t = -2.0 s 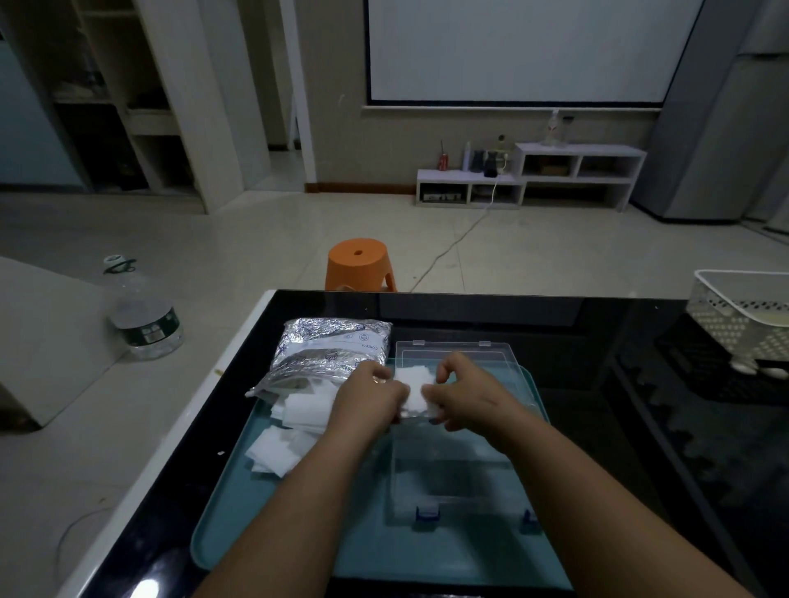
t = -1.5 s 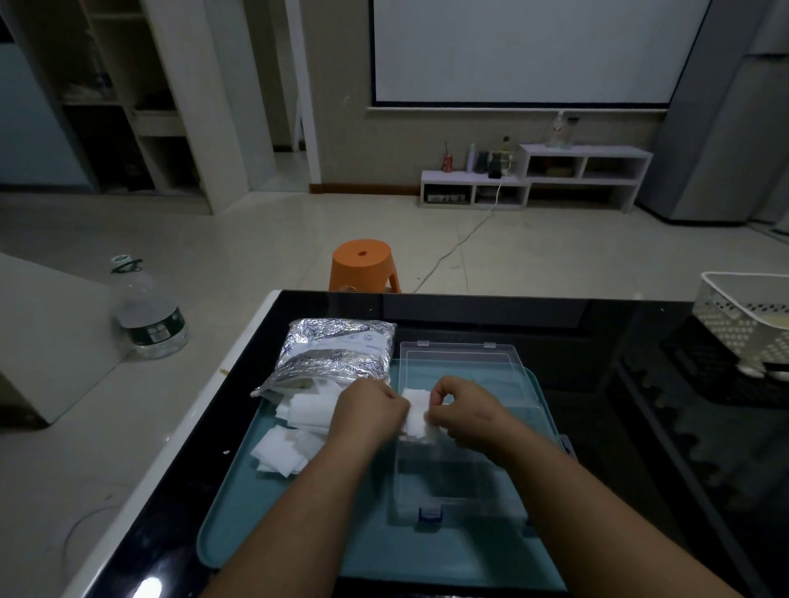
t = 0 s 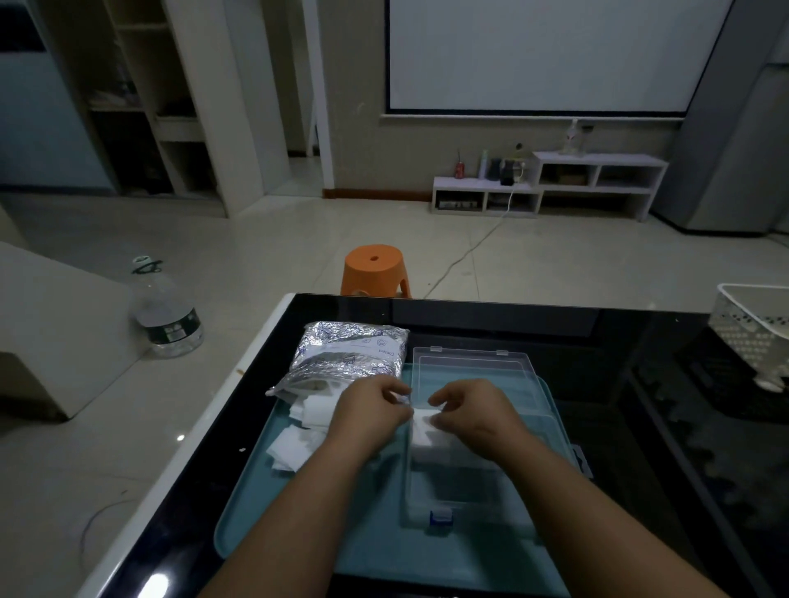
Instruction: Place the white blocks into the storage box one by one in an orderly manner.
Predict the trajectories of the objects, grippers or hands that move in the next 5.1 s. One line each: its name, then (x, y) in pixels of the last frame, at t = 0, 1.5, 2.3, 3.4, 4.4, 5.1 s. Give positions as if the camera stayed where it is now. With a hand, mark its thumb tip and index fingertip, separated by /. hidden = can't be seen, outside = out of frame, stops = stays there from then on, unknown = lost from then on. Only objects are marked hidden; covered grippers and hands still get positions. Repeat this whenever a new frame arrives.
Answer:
stack of white cotton pads: (319, 412) (330, 440) (375, 375) (406, 380) (419, 393) (420, 389)
left hand: (412, 409)/(415, 390) (312, 468)/(296, 449) (313, 429)/(322, 408) (391, 381)/(400, 367) (403, 401)/(409, 381) (407, 393)/(410, 379)
right hand: (431, 416)/(429, 398) (345, 445)/(335, 414) (364, 395)/(377, 372) (454, 393)/(427, 354) (440, 418)/(440, 407) (436, 406)/(440, 402)

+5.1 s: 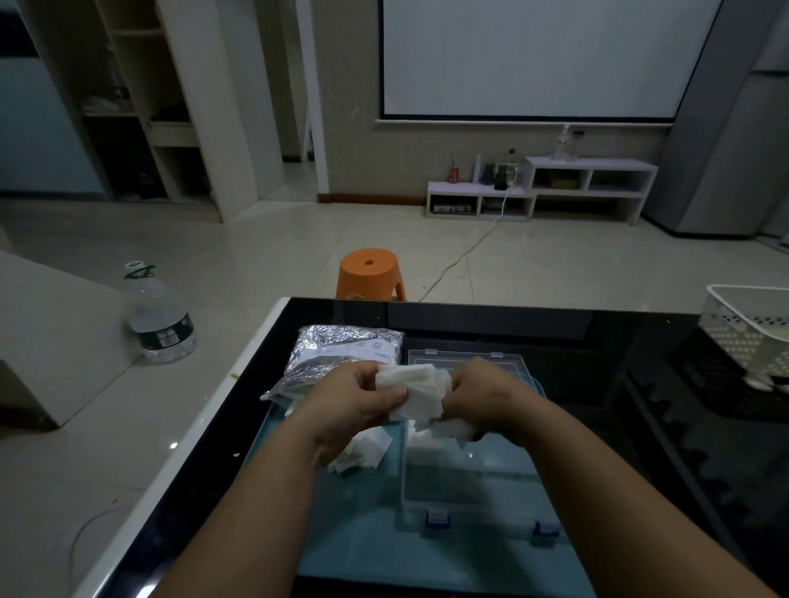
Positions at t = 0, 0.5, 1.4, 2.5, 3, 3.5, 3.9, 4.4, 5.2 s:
stack of white cotton pads: (414, 391) (409, 380) (408, 371) (418, 376) (424, 363) (421, 368) (423, 379) (421, 383) (414, 383)
left hand: (402, 395)/(405, 381) (393, 383)/(397, 374) (382, 346)/(399, 356) (399, 378)/(404, 365) (391, 379)/(384, 362) (397, 379)/(390, 364) (404, 375)/(410, 360) (412, 382)/(414, 361) (399, 379)/(402, 369)
right hand: (431, 407)/(434, 403) (432, 372)/(432, 383) (427, 364)/(427, 371) (424, 363)/(433, 355) (449, 359)/(444, 319) (438, 361)/(434, 338) (428, 370)/(426, 347) (432, 359)/(430, 353) (437, 354)/(437, 343)

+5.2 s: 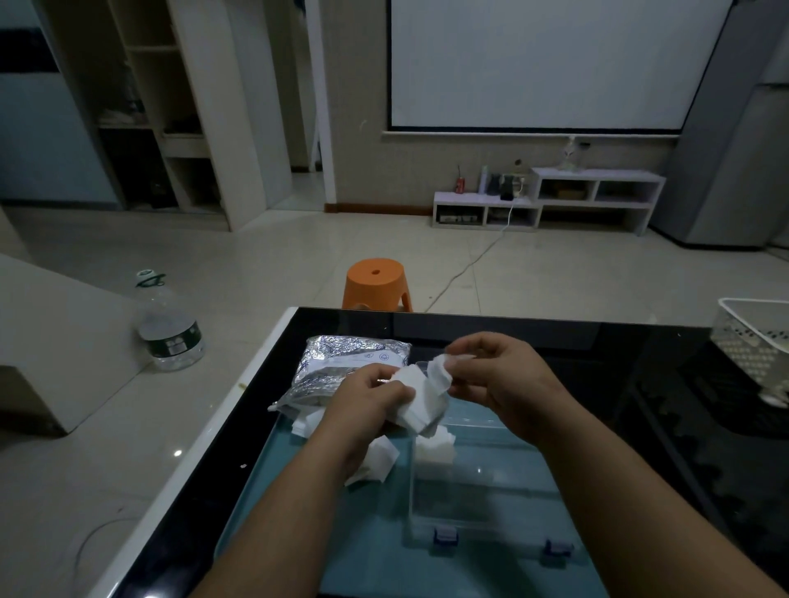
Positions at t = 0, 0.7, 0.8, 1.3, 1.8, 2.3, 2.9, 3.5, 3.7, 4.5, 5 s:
stack of white cotton pads: (423, 396) (421, 391) (422, 390) (425, 391) (425, 393) (423, 386) (430, 380) (483, 415) (485, 425) (481, 448) (477, 447)
left hand: (408, 392)/(411, 382) (419, 393)/(408, 380) (417, 393)/(408, 381) (417, 394)/(410, 381) (417, 386)/(404, 374) (411, 384)/(399, 362) (419, 380)/(403, 358) (470, 404)/(458, 405) (469, 410)/(463, 409) (468, 439)/(469, 419) (468, 444)/(466, 415)
right hand: (446, 368)/(446, 357) (433, 364)/(436, 373) (434, 376)/(439, 369) (431, 381)/(429, 361) (432, 386)/(428, 365) (437, 396)/(436, 363) (442, 392)/(450, 364) (487, 410)/(484, 408) (485, 418)/(486, 419) (476, 448)/(478, 436) (477, 453)/(472, 432)

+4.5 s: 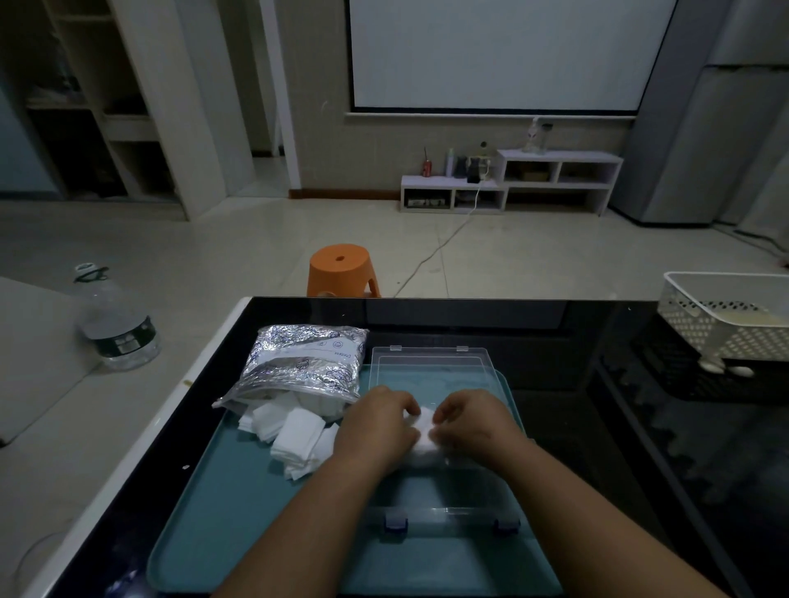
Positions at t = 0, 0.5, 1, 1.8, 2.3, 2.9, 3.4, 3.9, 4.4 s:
stack of white cotton pads: (302, 441) (302, 441) (302, 441) (302, 441) (302, 441) (263, 469) (265, 482) (249, 418) (279, 382)
left hand: (420, 423)/(422, 403) (421, 428)/(419, 399) (393, 400)/(400, 394) (338, 400)/(338, 403) (284, 418)/(286, 406) (295, 458)/(295, 426) (301, 478)/(299, 449) (322, 421)/(315, 389) (323, 371)/(319, 368)
right hand: (429, 431)/(431, 420) (430, 437)/(426, 415) (420, 401)/(414, 395) (434, 423)/(425, 421) (366, 406)/(354, 404) (322, 457)/(313, 411) (315, 473)/(319, 440) (334, 395)/(330, 371) (401, 342)/(401, 325)

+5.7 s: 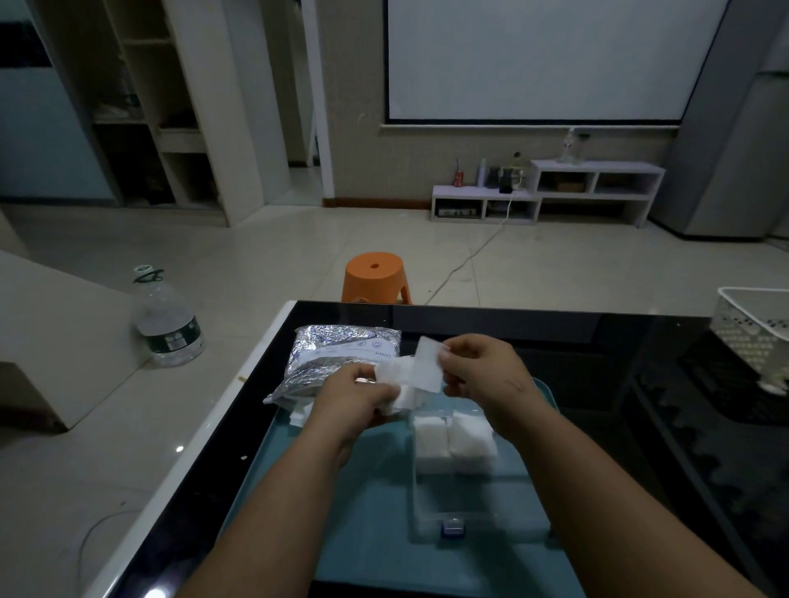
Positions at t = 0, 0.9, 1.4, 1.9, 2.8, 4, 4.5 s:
stack of white cotton pads: (409, 376) (434, 377) (525, 393) (553, 423) (538, 443) hidden (494, 438)
stack of white cotton pads: (301, 414) (301, 414) (301, 414) (301, 414) (301, 414) (301, 414) (332, 411)
left hand: (397, 392)/(390, 379) (424, 381)/(421, 378) (487, 393)/(473, 377) (503, 413)/(502, 412) (494, 436)/(494, 433) (383, 399)/(382, 394) (331, 415)/(313, 402)
right hand: (440, 352)/(435, 349) (444, 370)/(455, 362) (506, 396)/(516, 395) (519, 419)/(518, 419) (513, 442)/(518, 444) (431, 391)/(422, 391) (410, 404)/(400, 404)

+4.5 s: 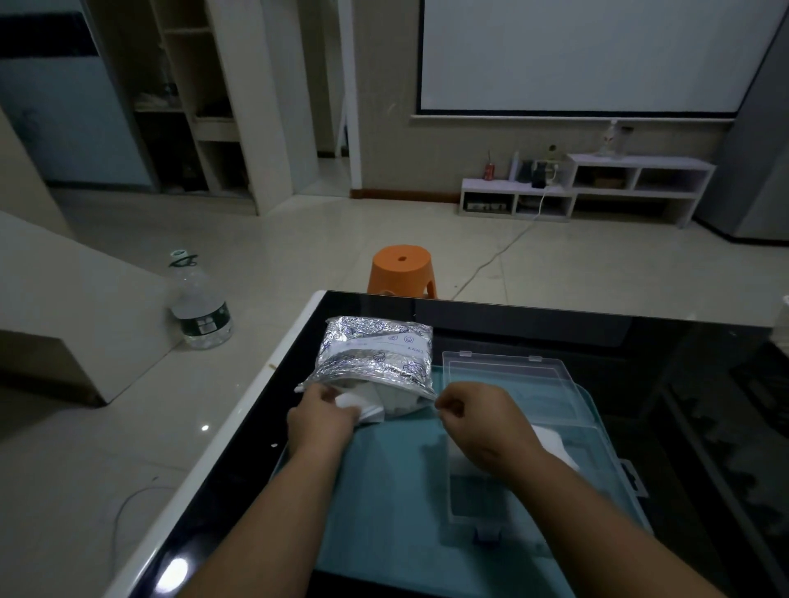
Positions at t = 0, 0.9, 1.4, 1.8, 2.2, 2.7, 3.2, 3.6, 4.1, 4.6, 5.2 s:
stack of white cotton pads: (360, 404) (376, 416) (404, 414) (403, 410) (422, 391) (433, 375) (452, 365) (440, 376) (444, 384) (456, 384) (458, 383)
left hand: (361, 409)/(343, 394) (362, 400)/(354, 412) (391, 412)/(379, 402) (397, 412)/(386, 401) (411, 403)/(398, 395) (432, 394)/(423, 395) (416, 395)/(425, 385) (415, 403)/(417, 382) (423, 399)/(419, 370) (419, 427)/(395, 415) (402, 422)/(408, 417)
right hand: (445, 403)/(434, 403) (447, 400)/(439, 400) (434, 428)/(429, 404) (455, 390)/(456, 388) (455, 387)/(458, 386) (439, 388)/(452, 386) (471, 370)/(474, 362) (461, 373)/(463, 357) (452, 380)/(460, 365) (466, 382)/(478, 370) (468, 382)/(480, 370)

